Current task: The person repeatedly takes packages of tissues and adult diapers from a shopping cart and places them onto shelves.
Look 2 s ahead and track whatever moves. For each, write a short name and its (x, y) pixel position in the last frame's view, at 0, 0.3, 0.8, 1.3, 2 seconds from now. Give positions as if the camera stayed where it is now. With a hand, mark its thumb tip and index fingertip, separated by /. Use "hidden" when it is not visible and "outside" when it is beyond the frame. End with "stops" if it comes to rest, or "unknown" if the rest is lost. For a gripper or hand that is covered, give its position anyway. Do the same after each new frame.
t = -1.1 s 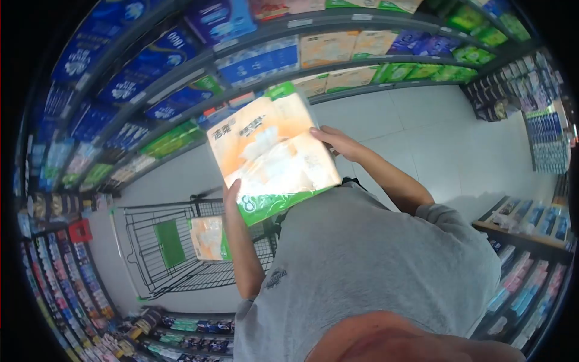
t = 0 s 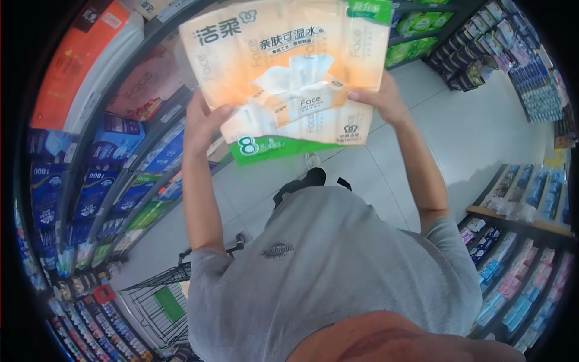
orange and white tissue pack with green trim: (289, 77) (296, 11) outside (298, 9) (290, 2)
left hand: (228, 103)/(222, 81) (251, 36)/(241, 22) (280, 12)/outside (282, 17)/(264, 12) (274, 17)/(262, 15)
right hand: (349, 89)/(350, 64) (360, 21)/(358, 1) (342, 1)/outside (323, 9)/(319, 1) (315, 3)/outside

